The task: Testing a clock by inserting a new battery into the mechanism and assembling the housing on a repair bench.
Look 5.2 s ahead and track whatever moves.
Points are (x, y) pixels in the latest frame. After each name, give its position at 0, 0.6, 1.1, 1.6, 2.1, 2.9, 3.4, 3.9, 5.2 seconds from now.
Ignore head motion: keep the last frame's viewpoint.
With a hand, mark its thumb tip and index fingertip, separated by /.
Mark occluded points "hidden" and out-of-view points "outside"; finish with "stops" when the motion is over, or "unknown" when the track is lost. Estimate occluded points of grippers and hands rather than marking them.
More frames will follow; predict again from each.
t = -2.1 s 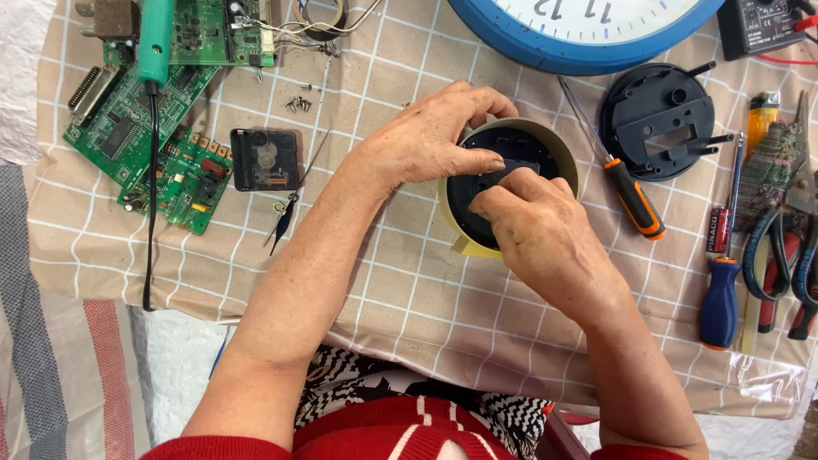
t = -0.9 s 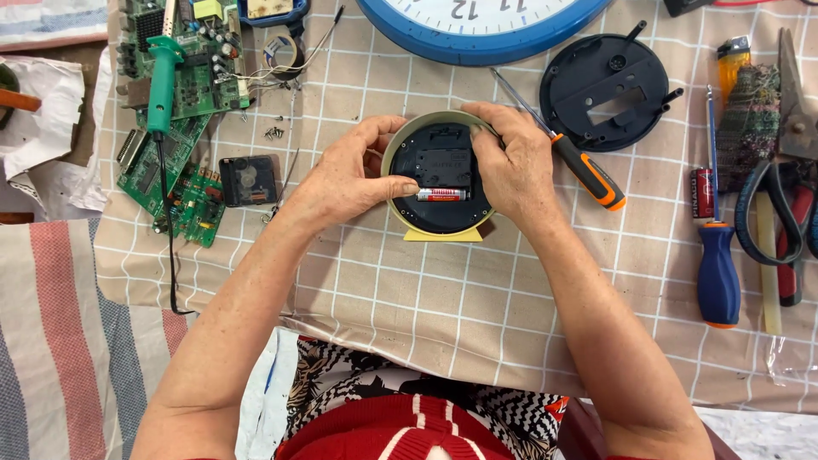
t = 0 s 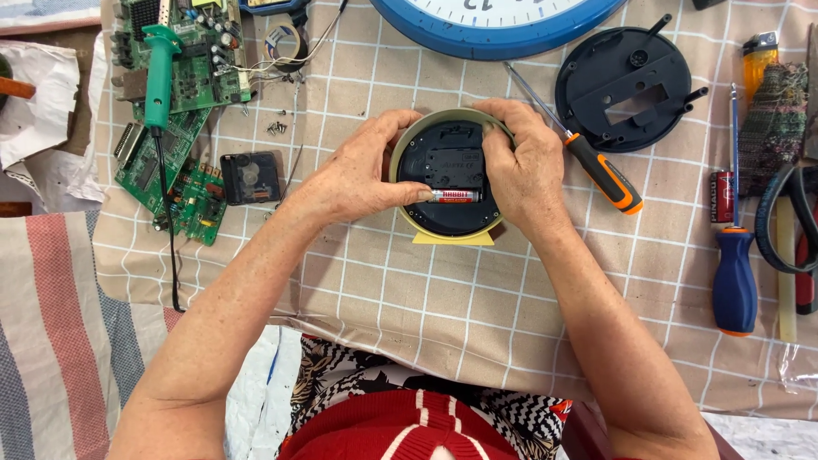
left hand: (430, 191)/(425, 114) (425, 187)/(418, 110) (429, 209)/(423, 185) (431, 205)/(429, 191) (435, 210)/(435, 187) (435, 211)/(444, 188) (431, 201)/(436, 184) (426, 199)/(432, 186) (424, 199)/(418, 180)
right hand: (491, 125)/(475, 105) (488, 123)/(473, 103) (488, 121)/(475, 100) (488, 123)/(475, 104) (487, 121)/(475, 104) (486, 121)/(473, 102) (488, 122)/(477, 102) (484, 119)/(476, 103) (448, 149)/(467, 96)

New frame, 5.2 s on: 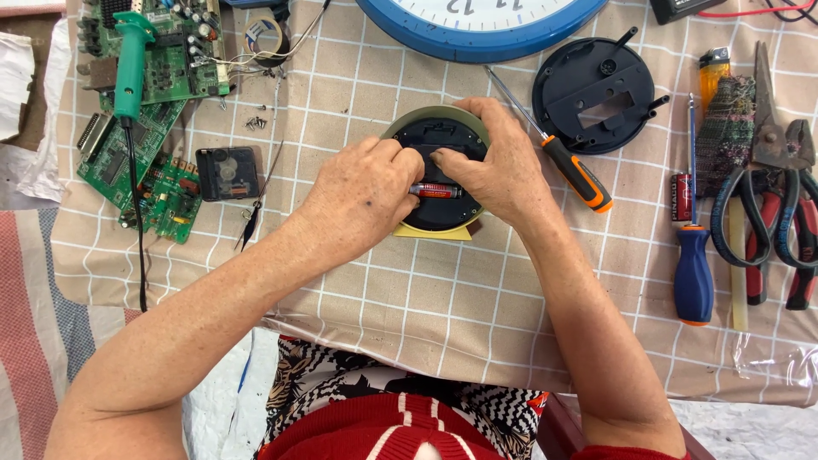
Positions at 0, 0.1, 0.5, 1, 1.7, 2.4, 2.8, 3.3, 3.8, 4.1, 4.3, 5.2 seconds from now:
red and silver AA battery: (435, 190) (437, 191) (434, 190) (436, 191) (434, 189) (434, 189) (436, 189) hidden hidden hidden hidden (352, 142)
left hand: (411, 198)/(406, 179) (409, 197)/(404, 180) (406, 191)/(403, 178) (410, 196)/(406, 170) (408, 194)/(406, 181) (408, 194)/(404, 182) (405, 189)/(408, 176) (416, 180)/(447, 185) (413, 180)/(454, 186) (415, 185)/(465, 179) (422, 187)/(467, 182) (360, 134)/(334, 121)

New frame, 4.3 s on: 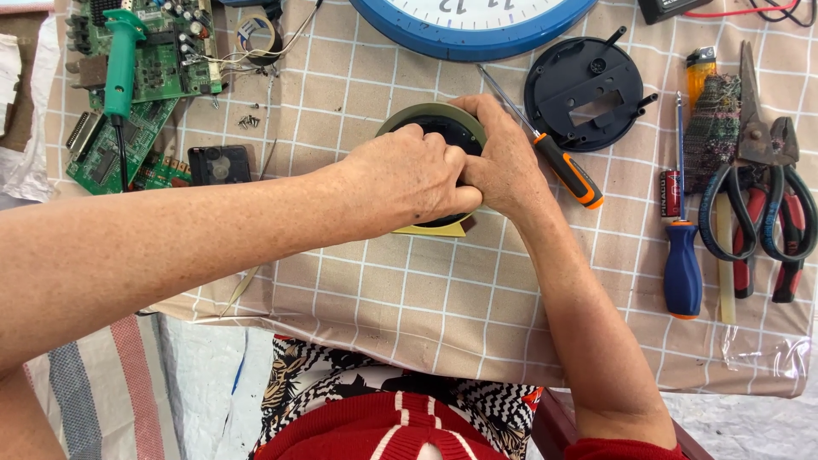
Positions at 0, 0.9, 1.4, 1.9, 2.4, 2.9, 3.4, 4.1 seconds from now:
red and silver AA battery: hidden (345, 137) (342, 153) (340, 141) (424, 164) (438, 178) stops
left hand: (415, 183)/(460, 178) (353, 129)/(326, 117) (340, 145)/(358, 129) (353, 151)/(352, 127) (405, 176)/(425, 153) (433, 190)/(426, 174) (401, 184)/(423, 176) (408, 187)/(430, 177)
right hand: (437, 158)/(446, 104) (440, 148)/(444, 111) (443, 146)/(447, 106) (447, 147)/(450, 109) stops

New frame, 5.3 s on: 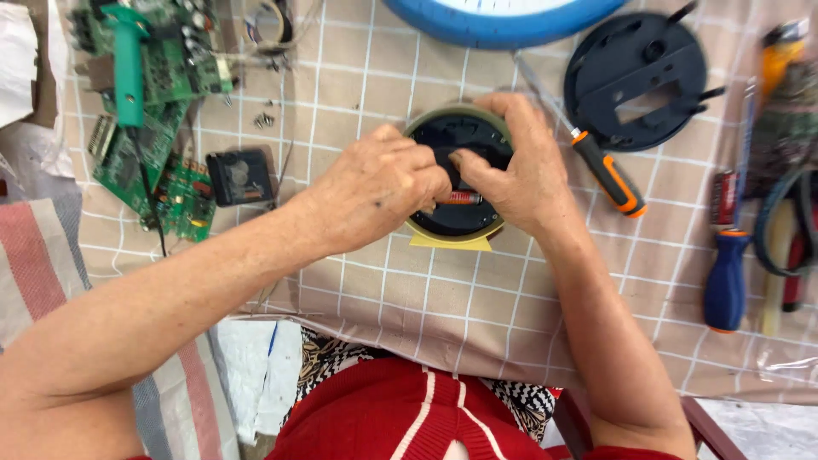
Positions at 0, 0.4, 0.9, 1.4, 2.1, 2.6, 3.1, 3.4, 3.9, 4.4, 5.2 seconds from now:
red and silver AA battery: (459, 198) (455, 199) (457, 196) (443, 195) (431, 197) (434, 196) (438, 195) (440, 194) (440, 192) (429, 201) (428, 203)
left hand: (440, 194)/(427, 197) (432, 195)/(427, 191) (435, 197)/(428, 187) (411, 189)/(405, 182) (417, 167)/(419, 146) (444, 161)/(436, 124) (439, 159)/(433, 122) (439, 161)/(433, 121) (438, 160)/(431, 122) (439, 162)/(432, 123) (437, 160)/(428, 128)
right hand: (467, 156)/(478, 113) (451, 159)/(475, 102) (454, 153)/(476, 96) (458, 151)/(476, 96) (438, 194)/(436, 190) (437, 204)/(427, 194) (443, 202)/(424, 199) (446, 197)/(427, 192) (440, 194)/(434, 187) (436, 197)/(424, 191) (431, 196)/(425, 189)

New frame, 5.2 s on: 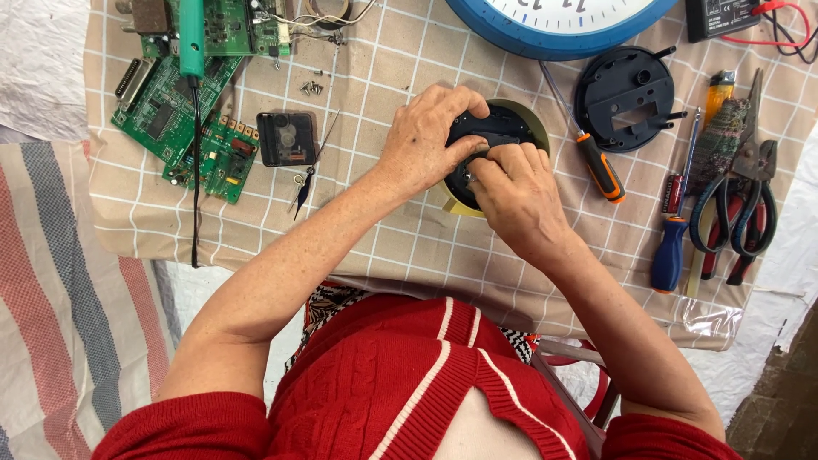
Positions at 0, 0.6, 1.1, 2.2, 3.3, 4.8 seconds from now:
small yellow round clock: (495, 156) (496, 156) (494, 157) (495, 157) (495, 157) (501, 176)
red and silver AA battery: (476, 178) (474, 175) (487, 174) (485, 174) (488, 173) (492, 191)
left hand: (483, 144)/(482, 116) (481, 144)/(482, 114) (485, 145)/(485, 111) (484, 145)/(487, 113) (472, 184)/(484, 124) (475, 173)/(464, 137)
right hand: (478, 172)/(476, 166) (492, 177)/(475, 164) (518, 175)/(508, 170) (502, 175)/(513, 176) (507, 177)/(516, 178) (538, 202)/(557, 159)

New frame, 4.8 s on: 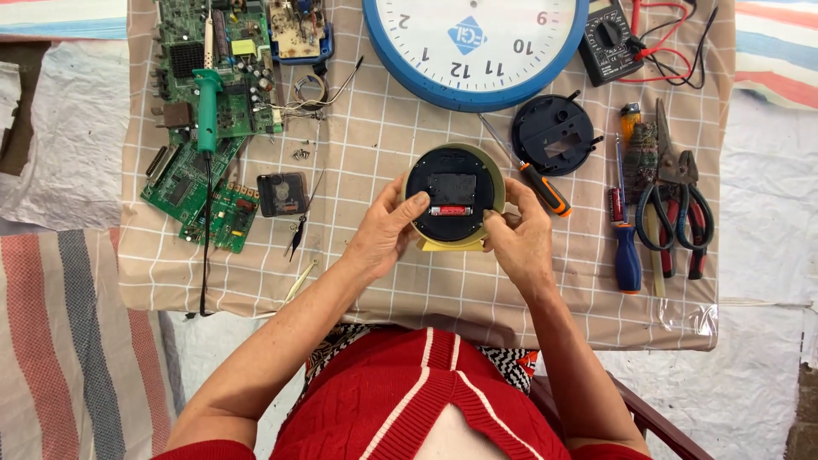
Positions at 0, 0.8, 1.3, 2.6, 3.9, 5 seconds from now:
small yellow round clock: (455, 197) (452, 207) (453, 205) (451, 178) (455, 191) (452, 188)
left hand: (430, 194)/(422, 171) (438, 223)/(420, 183) (438, 223)/(421, 179) (423, 210)/(434, 166) (416, 201)/(399, 171) (435, 224)/(403, 164)
right hand: (488, 214)/(498, 178) (458, 215)/(491, 170) (456, 218)/(480, 187) (445, 204)/(489, 172) (465, 201)/(474, 180) (458, 217)/(484, 178)

